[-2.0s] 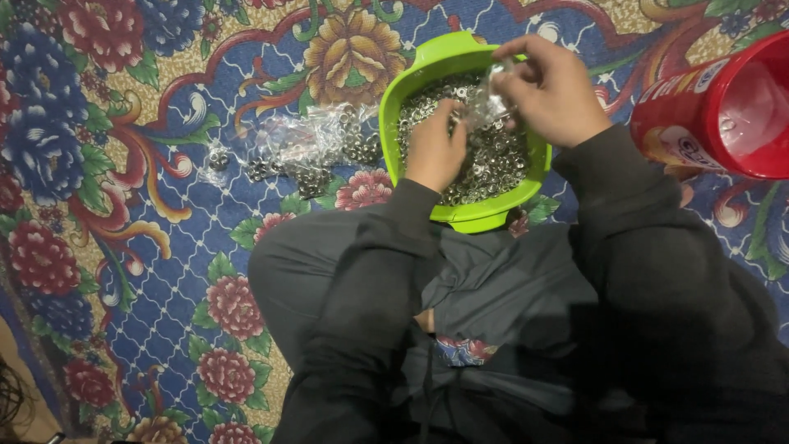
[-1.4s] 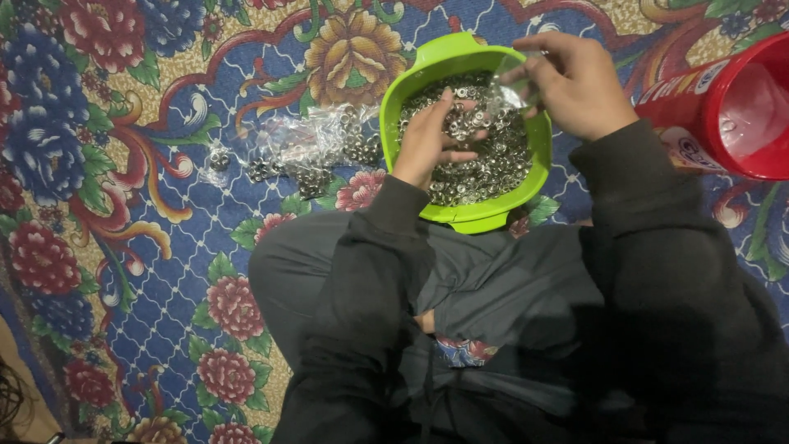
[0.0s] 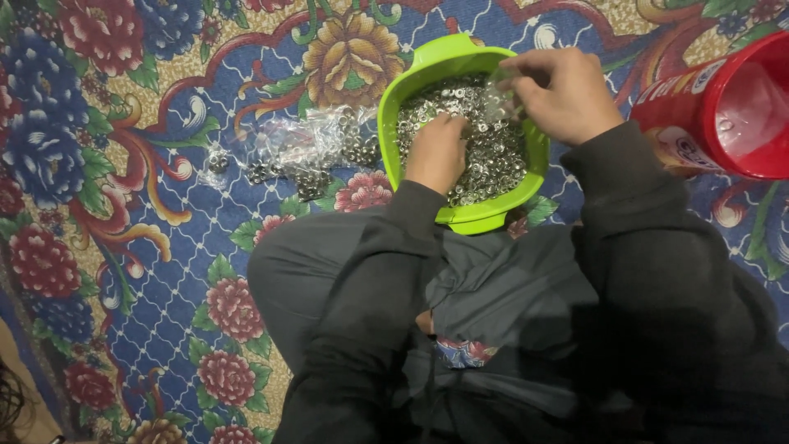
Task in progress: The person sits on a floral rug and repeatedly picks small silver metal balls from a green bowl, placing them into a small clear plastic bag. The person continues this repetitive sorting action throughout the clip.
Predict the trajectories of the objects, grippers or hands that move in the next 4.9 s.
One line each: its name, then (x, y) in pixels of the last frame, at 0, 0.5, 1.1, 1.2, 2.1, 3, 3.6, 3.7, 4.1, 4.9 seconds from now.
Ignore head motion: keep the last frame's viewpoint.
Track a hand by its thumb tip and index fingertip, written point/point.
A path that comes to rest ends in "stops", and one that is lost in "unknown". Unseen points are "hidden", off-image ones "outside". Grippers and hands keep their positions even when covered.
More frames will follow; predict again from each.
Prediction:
small clear plastic bag: (501, 96) (501, 97) (499, 112) (500, 112) (490, 121) (490, 120) (473, 124) (467, 124) (475, 123) (492, 116)
left hand: (460, 142)/(466, 133) (460, 128)/(461, 134) (467, 114)/(462, 125) (468, 117)/(463, 124) (489, 115)/(483, 106) (481, 119)/(487, 106) (459, 128)/(453, 127) (460, 127)/(451, 126) (473, 110)/(472, 109) (484, 110)/(486, 77)
right hand: (518, 75)/(500, 69) (519, 74)/(503, 68) (495, 103)/(499, 104) (493, 101)/(503, 101) (486, 102)/(491, 105) (494, 106)/(484, 100) (481, 117)/(468, 119) (468, 121)/(465, 119) (481, 96)/(480, 90) (490, 102)/(496, 100)

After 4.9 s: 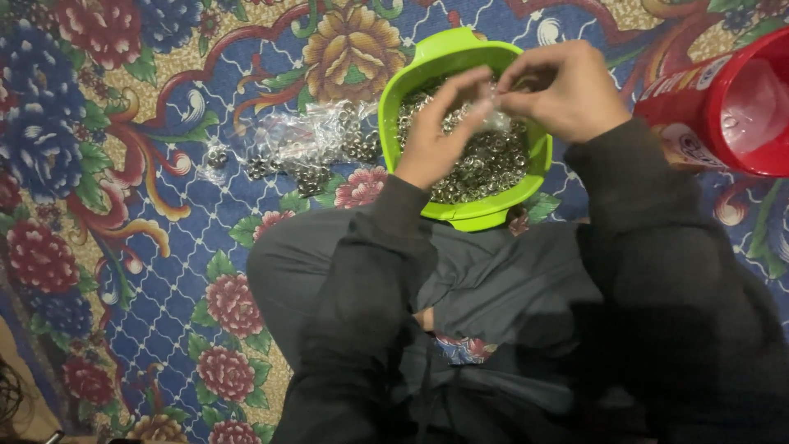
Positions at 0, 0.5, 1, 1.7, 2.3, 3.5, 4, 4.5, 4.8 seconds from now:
small clear plastic bag: (494, 112) (492, 116) (475, 114) (484, 114) (479, 123) (467, 225) (468, 205) (466, 197) (465, 164)
left hand: (486, 106)/(489, 73) (488, 117)/(491, 100) (474, 105)/(482, 91) (490, 112)/(500, 90) (503, 139)/(498, 94) (485, 237)/(480, 206) (482, 213)/(472, 181) (486, 214)/(480, 160) (483, 178)/(477, 127)
right hand: (493, 98)/(499, 96) (498, 100)/(505, 99) (495, 93)/(495, 93) (493, 91)/(496, 107) (506, 114)/(490, 102) (484, 224)/(470, 211) (494, 194)/(477, 183) (480, 192)/(475, 177) (483, 150)/(476, 140)

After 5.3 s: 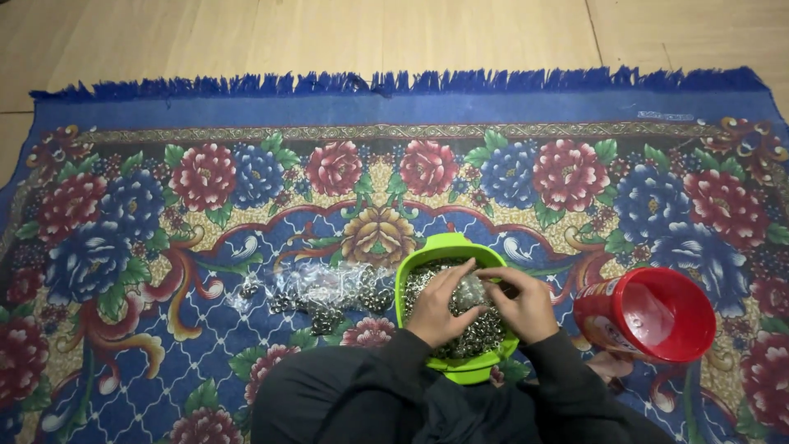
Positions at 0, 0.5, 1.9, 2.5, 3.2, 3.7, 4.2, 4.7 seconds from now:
small clear plastic bag: (469, 294) (468, 295) (431, 260) (430, 263) (428, 262) (415, 257) (423, 260) (433, 265)
left hand: (479, 307)/(477, 261) (480, 307)/(481, 268) (444, 266)/(431, 247) (447, 267)/(434, 248) (443, 261)/(432, 245) (428, 253)/(419, 239) (440, 258)/(428, 241) (451, 267)/(439, 245)
right hand: (486, 285)/(474, 273) (483, 282)/(485, 271) (475, 298)/(476, 292) (480, 297)/(473, 295) (463, 296)/(463, 290) (449, 291)/(435, 278) (449, 307)/(452, 308) (453, 269)/(456, 260)

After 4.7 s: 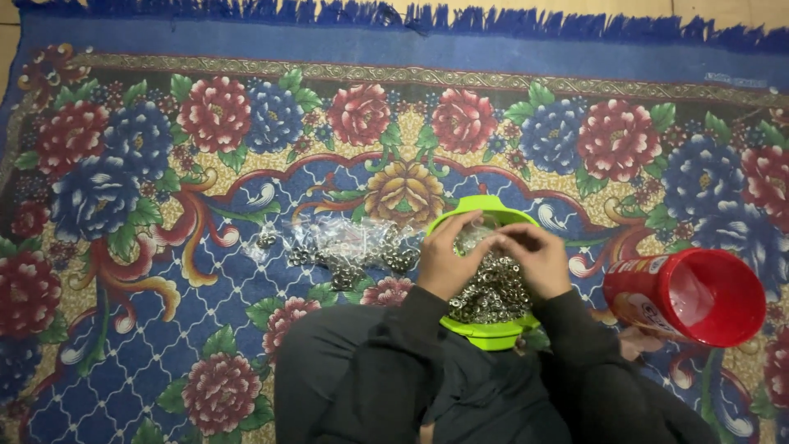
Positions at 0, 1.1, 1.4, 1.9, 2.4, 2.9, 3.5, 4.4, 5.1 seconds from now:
small clear plastic bag: (473, 234) (485, 238) (493, 251) (492, 249) (492, 249) (478, 238) (477, 237) (479, 240) (488, 249)
left hand: (494, 239)/(483, 213) (498, 246)/(490, 220) (504, 261)/(504, 231) (508, 254)/(500, 228) (506, 259)/(501, 222) (495, 242)/(482, 212) (495, 244)/(483, 214) (495, 246)/(486, 218) (500, 255)/(497, 227)
right hand: (489, 240)/(494, 230) (510, 238)/(520, 224) (507, 235)/(514, 228) (516, 233)/(516, 221) (508, 241)/(505, 226) (502, 259)/(499, 248) (506, 251)/(506, 240) (513, 240)/(516, 226) (507, 240)/(509, 222)

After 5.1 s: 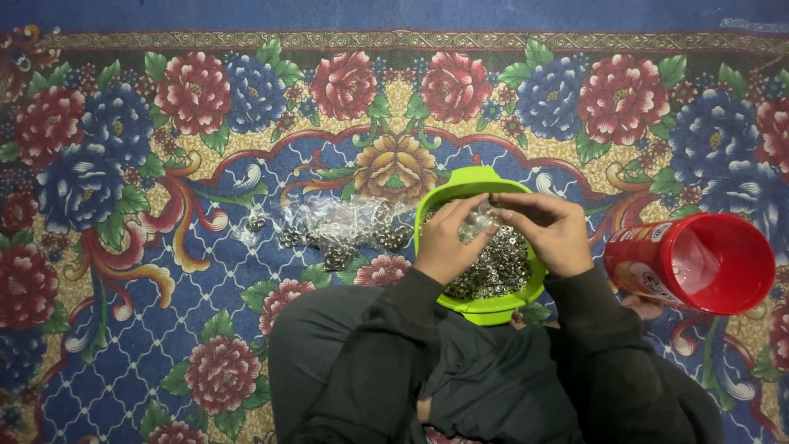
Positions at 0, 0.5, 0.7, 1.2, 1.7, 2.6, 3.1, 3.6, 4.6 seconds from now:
small clear plastic bag: (477, 222) (458, 205) (458, 203) (452, 206) (460, 214) stops
left hand: (490, 228)/(486, 198) (472, 205)/(459, 174) (472, 209)/(455, 171) (478, 216)/(457, 177) (476, 221)/(467, 186) stops
right hand: (495, 212)/(497, 193) (492, 226)/(491, 213) (473, 246)/(468, 236) (478, 237)/(475, 228) (487, 205)/(494, 194) (494, 249)/(490, 243) (493, 239)/(490, 233) (476, 256)/(470, 249) (475, 260)/(471, 254)

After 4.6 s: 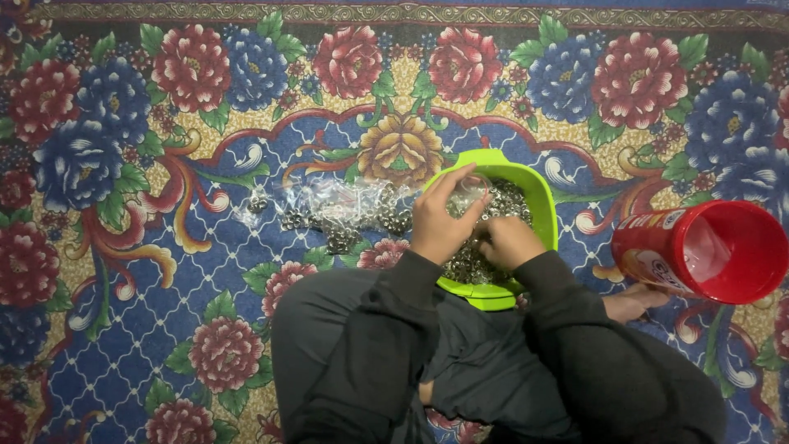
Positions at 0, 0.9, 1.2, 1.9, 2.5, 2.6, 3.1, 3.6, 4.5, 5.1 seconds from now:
left hand: (486, 198)/(476, 166) (488, 201)/(478, 166) (488, 200)/(478, 167) (488, 201)/(479, 168) (488, 201)/(481, 167) (488, 201)/(479, 170) (492, 211)/(491, 179) stops
right hand: (480, 245)/(476, 238) (474, 264)/(472, 254) (476, 263)/(474, 254) (489, 218)/(484, 217) (496, 224)/(489, 216) (504, 214)/(498, 204) (495, 201)/(499, 188) (500, 256)/(511, 242) (495, 218)/(482, 208) (499, 262)/(502, 250)

